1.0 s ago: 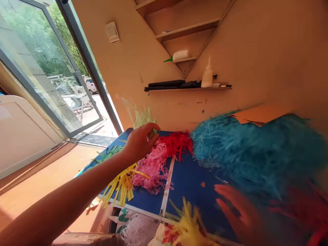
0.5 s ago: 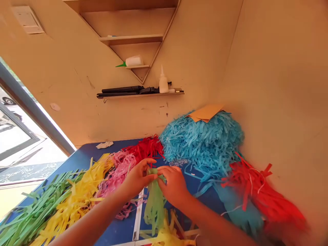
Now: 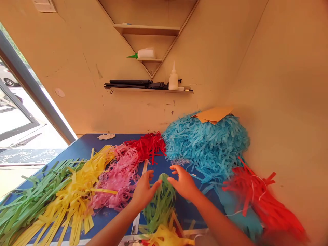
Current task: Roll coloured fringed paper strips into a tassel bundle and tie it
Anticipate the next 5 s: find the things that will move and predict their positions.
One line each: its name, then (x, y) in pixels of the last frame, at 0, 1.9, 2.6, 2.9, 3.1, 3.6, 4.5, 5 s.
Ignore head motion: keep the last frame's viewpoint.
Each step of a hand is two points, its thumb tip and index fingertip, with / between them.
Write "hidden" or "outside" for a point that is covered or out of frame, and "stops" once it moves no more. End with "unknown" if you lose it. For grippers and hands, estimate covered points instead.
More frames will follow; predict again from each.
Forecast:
light green fringed paper: (161, 200) (160, 176) (172, 188) (174, 191) (173, 188) (172, 189) (172, 188) (178, 186)
left hand: (159, 179)/(155, 169) (139, 180)/(149, 173) (164, 200)/(171, 190) (167, 200)/(173, 199) (166, 196)/(170, 199) (166, 189)/(165, 193) (163, 185)/(161, 190) (167, 190)/(169, 194)
right hand: (170, 177)/(168, 168) (159, 173)/(160, 165) (179, 204)/(170, 191) (183, 196)/(181, 199) (179, 205)/(179, 193) (180, 186)/(186, 195) (178, 184)/(183, 189) (191, 177)/(189, 175)

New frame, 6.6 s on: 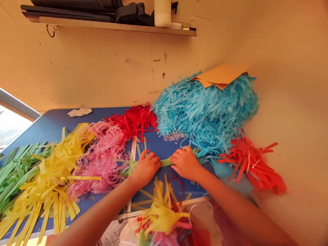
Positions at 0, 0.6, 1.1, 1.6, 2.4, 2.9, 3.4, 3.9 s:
left hand: (158, 165)/(160, 167) (158, 163)/(159, 166) (155, 161)/(154, 163) (156, 161)/(161, 162) (157, 162)/(161, 163) (157, 159)/(156, 162) (160, 162)/(165, 163) (161, 159)/(164, 160)
right hand: (173, 163)/(174, 162) (168, 163)/(169, 162) (173, 158)/(176, 160) (172, 157)/(173, 157) (171, 158)/(171, 161) (176, 158)/(178, 160) (171, 159)/(170, 159) (168, 158)/(168, 162)

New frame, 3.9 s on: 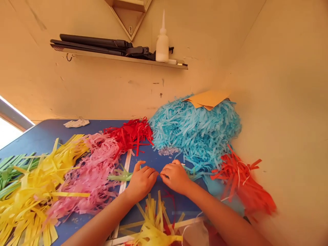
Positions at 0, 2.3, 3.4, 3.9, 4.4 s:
light green fringed paper: (159, 174) outside outside outside outside
left hand: (155, 174)/(158, 175) outside outside outside outside
right hand: (162, 173)/(162, 177) outside/(189, 241) outside outside outside

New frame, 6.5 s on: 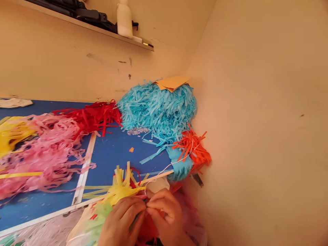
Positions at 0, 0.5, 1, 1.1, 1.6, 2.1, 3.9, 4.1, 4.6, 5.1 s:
light green fringed paper: (105, 216) (118, 217) (131, 219) (130, 223) (120, 235) (122, 237) hidden (100, 203) (164, 111) (187, 206)
multicoloured tassel bundle: (126, 195) (126, 195) (126, 195) (126, 195) (126, 195) (126, 195) (120, 231) (115, 236) (167, 161) (143, 214)
white string: (170, 165) (170, 165) (171, 164) (170, 165) (139, 201) (141, 206) hidden hidden outside (71, 193)
right hand: (147, 210)/(142, 210) (200, 145)/(197, 145) (203, 144)/(198, 146) (186, 161)/(183, 166) (141, 207)/(140, 219) (142, 210)/(143, 223) (148, 214)/(147, 192) (122, 204)/(130, 209) (197, 127)/(199, 136) (175, 184)/(187, 195)

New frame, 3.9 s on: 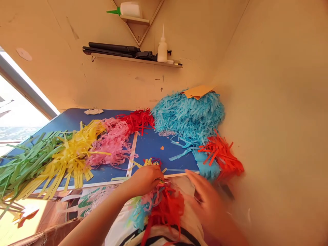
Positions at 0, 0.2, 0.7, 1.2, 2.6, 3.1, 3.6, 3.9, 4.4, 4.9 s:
light green fringed paper: hidden (149, 175) (195, 113) (215, 186) (150, 178) (123, 185) (146, 184) (162, 180) (202, 165) (205, 175)
multicoloured tassel bundle: (159, 202) (152, 204) (195, 154) (175, 195) (128, 234) (111, 225) (122, 240) (148, 215) (191, 185) (202, 204)
white string: hidden hidden (177, 223) (133, 165) (200, 160) (216, 184) (251, 206) (212, 188) (165, 167) (167, 179)
left hand: (159, 179)/(166, 183) (154, 175)/(157, 171) outside (100, 158)/(104, 159) (142, 188)/(143, 192) (114, 192)/(116, 194) (145, 201)/(137, 210) (152, 186)/(155, 186) (163, 166)/(164, 165) (163, 171)/(161, 158)
right hand: (181, 191)/(179, 177) (162, 179)/(167, 186) (223, 124)/(226, 133) (205, 167)/(215, 179) unknown

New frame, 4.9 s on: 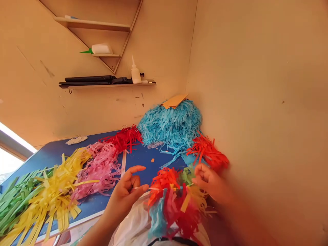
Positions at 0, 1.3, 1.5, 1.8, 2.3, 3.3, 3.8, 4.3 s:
light green fringed paper: (188, 176) (176, 178) (174, 178) (171, 178) (164, 188) (170, 206) hidden hidden
multicoloured tassel bundle: (175, 200) (164, 189) (145, 194) (150, 192) (151, 226) (150, 234) (136, 231) (123, 228)
white string: (152, 189) (167, 177) (167, 179) (167, 181) (168, 185) (166, 190) (159, 179) (206, 214)
left hand: (147, 182)/(145, 171) (159, 174)/(162, 181) (169, 198)/(173, 201) (166, 213)/(170, 202) (161, 197)/(166, 188) (165, 195)/(169, 203) unknown
right hand: (189, 181)/(190, 178) (175, 171)/(179, 183) (167, 180)/(168, 188) (166, 187)/(164, 186) (166, 192)/(168, 188) (168, 183)/(166, 182) (255, 167)/(255, 172) (198, 215)/(193, 173)

